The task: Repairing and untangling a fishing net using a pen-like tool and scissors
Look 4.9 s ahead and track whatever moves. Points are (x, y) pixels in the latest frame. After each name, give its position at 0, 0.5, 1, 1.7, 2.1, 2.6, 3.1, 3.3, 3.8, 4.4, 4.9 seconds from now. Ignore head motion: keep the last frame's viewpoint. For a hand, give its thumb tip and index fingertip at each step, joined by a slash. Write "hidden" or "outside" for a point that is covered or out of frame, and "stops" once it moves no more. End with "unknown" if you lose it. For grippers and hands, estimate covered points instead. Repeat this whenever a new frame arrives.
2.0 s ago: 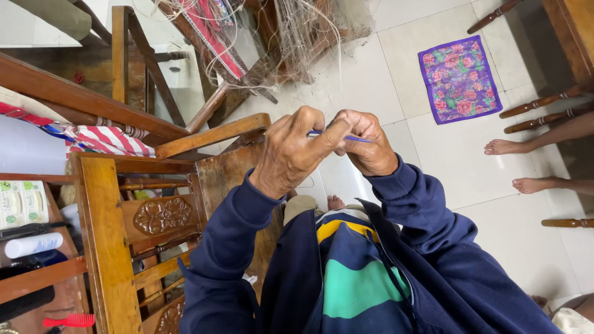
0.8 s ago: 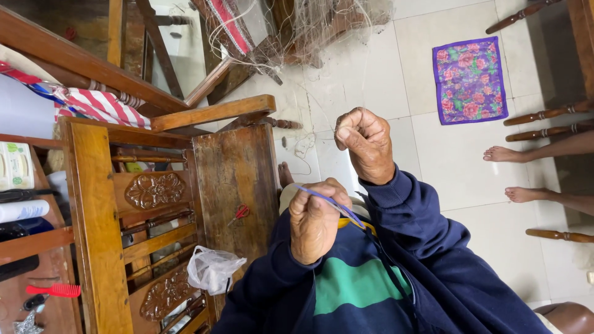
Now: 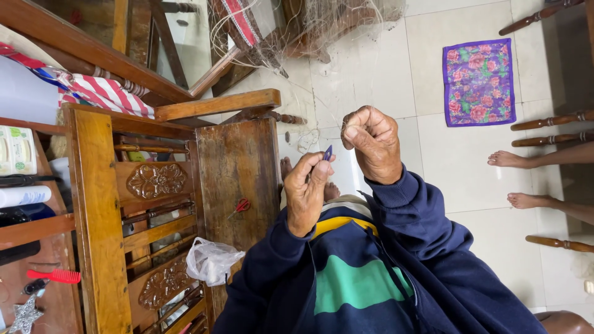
purple pen-like netting needle: (326, 157) (298, 194) (254, 253) (297, 231) (284, 244) (283, 222) (273, 227) (278, 223) (271, 222) (258, 218) (265, 214)
tangled fishing net with white line: (329, 26) (342, 18) (344, 19) (338, 17) (336, 20) (325, 27) (315, 28) (320, 28) (320, 24) (326, 26) (317, 21)
left hand: (324, 162)/(332, 157) (327, 177)/(324, 152) (275, 251)/(289, 237) (303, 233)/(306, 225) (290, 248)/(293, 240) (288, 226)/(293, 226) (278, 228)/(283, 234) (283, 223)/(287, 227) (275, 220)/(280, 222) (264, 213)/(268, 215) (270, 212)/(274, 214)
right hand: (346, 128)/(349, 134) (345, 126)/(349, 132) (347, 122)/(350, 127) (342, 120)/(345, 127) (338, 122)/(340, 128) (324, 137)/(324, 142) (316, 137)/(322, 141) (317, 140)/(322, 145) (317, 138)/(316, 138) (320, 142)/(321, 134) (324, 136)/(328, 136)

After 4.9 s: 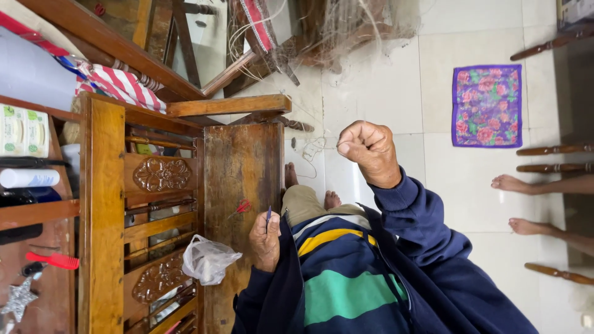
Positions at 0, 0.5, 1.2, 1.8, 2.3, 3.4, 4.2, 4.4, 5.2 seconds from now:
purple pen-like netting needle: (269, 216) (265, 214) (255, 201) (250, 151) (332, 73) (201, 113) (194, 153) (199, 148) (188, 145)
tangled fishing net with white line: (339, 32) (342, 25) (350, 23) (364, 18) (380, 14) (341, 17) (327, 20) (328, 17) (335, 13)
left hand: (274, 215)/(278, 217) (269, 212)/(274, 216) (259, 199)/(264, 195) (248, 142)/(257, 139) (321, 44)/(343, 52) (186, 89)/(200, 95) (189, 136)/(192, 141) (198, 133)/(198, 141) (174, 130)/(175, 136)
right hand: (337, 144)/(340, 144) (348, 134)/(352, 135) (371, 124)/(364, 114) (437, 118)/(428, 107) (431, 132)/(424, 111) (453, 96)/(452, 78) (448, 111)/(395, 50) (402, 150)/(341, 85) (435, 90)/(430, 81)

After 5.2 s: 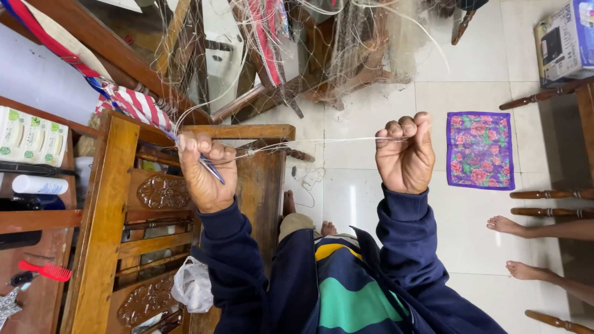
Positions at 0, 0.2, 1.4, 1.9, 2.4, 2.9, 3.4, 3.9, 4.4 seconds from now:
purple pen-like netting needle: (200, 158) (209, 155) (302, 147) (339, 143) (298, 161) (332, 196) (315, 158) (313, 145) (328, 162)
tangled fishing net with white line: (339, 56) (347, 56) (365, 56) (369, 59) (363, 69) (367, 71) (366, 68) (375, 64) (372, 66)
left hand: (190, 143)/(190, 149) (199, 138)/(200, 143) (311, 138)/(310, 140) (369, 159)/(344, 158) (328, 162)/(310, 175) (363, 193)/(339, 204) (338, 157)/(325, 170) (342, 144)/(326, 151) (354, 167)/(337, 174)
right hand: (425, 124)/(419, 116) (431, 129)/(427, 117) (426, 140)/(411, 128) (433, 144)/(419, 132) (408, 150)/(410, 135) (382, 159)/(387, 145) (379, 156)/(380, 152) (403, 162)/(400, 162) (414, 168)/(409, 170)

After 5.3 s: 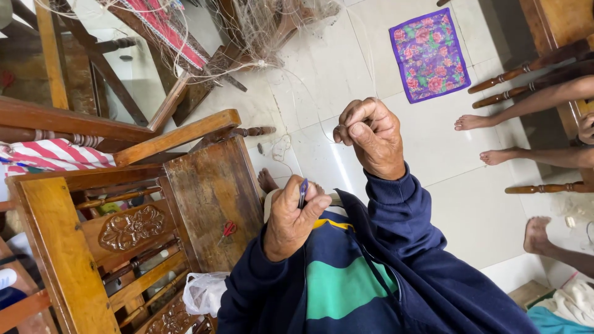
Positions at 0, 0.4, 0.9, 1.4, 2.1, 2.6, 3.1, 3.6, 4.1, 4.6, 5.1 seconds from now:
purple pen-like netting needle: (303, 192) (311, 204) (347, 212) (372, 209) (312, 210) (167, 219) (268, 178) (342, 144) hidden hidden hidden
tangled fishing net with white line: (265, 32) (267, 33) (261, 36) (250, 40) (259, 33) (258, 33) (266, 34) (280, 21) (281, 18) (276, 22) (273, 23)
left hand: (324, 193)/(309, 203) (332, 205)/(315, 211) (368, 216)/(350, 216) (384, 219)/(370, 213) (324, 216)/(319, 203) (185, 221)/(191, 202) (259, 183)/(258, 171) (318, 120)/(316, 134) (343, 126)/(329, 145) (345, 130)/(327, 152) (322, 132)/(311, 158)
right hand: (354, 127)/(350, 124) (355, 128)/(353, 123) (350, 132)/(345, 125) (336, 140)/(335, 137) (321, 141)/(327, 145) (322, 139)/(328, 143) (319, 144)/(325, 150) (340, 144)/(346, 154) (350, 146)/(354, 159) (347, 145)/(356, 158) (344, 152)/(345, 163)

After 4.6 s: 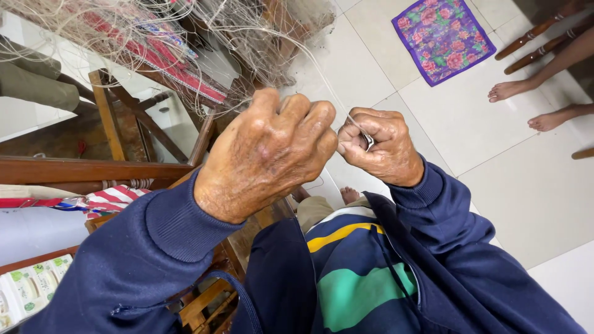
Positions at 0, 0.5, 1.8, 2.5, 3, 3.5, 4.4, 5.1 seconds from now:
purple pen-like netting needle: hidden hidden (368, 265) (319, 222) (305, 226) (304, 229) (297, 242) (278, 262)
tangled fishing net with white line: (241, 46) (239, 48) (236, 65) (242, 67) (243, 73) (235, 79) (212, 113) (190, 127)
left hand: (317, 121)/(308, 144) (301, 128)/(296, 153) (365, 240)/(359, 248) (317, 226)/(323, 223) (304, 233)/(307, 223) (305, 234)/(299, 223) (297, 246)/(304, 238) (278, 268)/(288, 256)
right hand: (339, 137)/(349, 147) (334, 144)/(339, 154) (296, 163)/(301, 166) (288, 156)/(289, 159) (281, 166)/(282, 167) (272, 176)/(279, 180) (271, 159)/(278, 156) (261, 192)/(267, 192)

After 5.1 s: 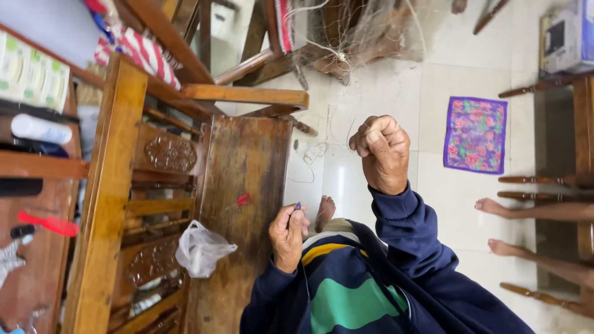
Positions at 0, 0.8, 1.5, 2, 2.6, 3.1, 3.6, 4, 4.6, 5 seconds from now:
purple pen-like netting needle: (297, 208) (360, 116) (339, 139) (262, 122) (219, 113) hidden hidden hidden (156, 50) (221, 46)
tangled fishing net with white line: (367, 33) (393, 41) (390, 62) (352, 61) (303, 77) (267, 105) (272, 85) (266, 81) (302, 28) outside
red-handled scissors: (241, 200) (241, 200) (241, 200) (241, 200) (241, 200) (241, 200) (238, 209) (234, 210) (275, 194) (341, 181)
left hand: (297, 212)/(306, 209) (368, 104)/(389, 103) (345, 116)/(356, 115) (260, 98)/(272, 99) (210, 80)/(230, 98) (182, 131)/(197, 137) (85, 188)/(103, 185) (160, 99)/(170, 99) (154, 26)/(168, 23) (222, 23)/(236, 28)
right hand: (372, 132)/(370, 138) (424, 151)/(420, 152) (408, 137)/(401, 137) (353, 116)/(345, 117) (298, 144)/(298, 136) (262, 213)/(250, 200) (246, 207)/(237, 203) (239, 206)/(239, 206) (275, 204)/(271, 195) (350, 179)/(333, 176)

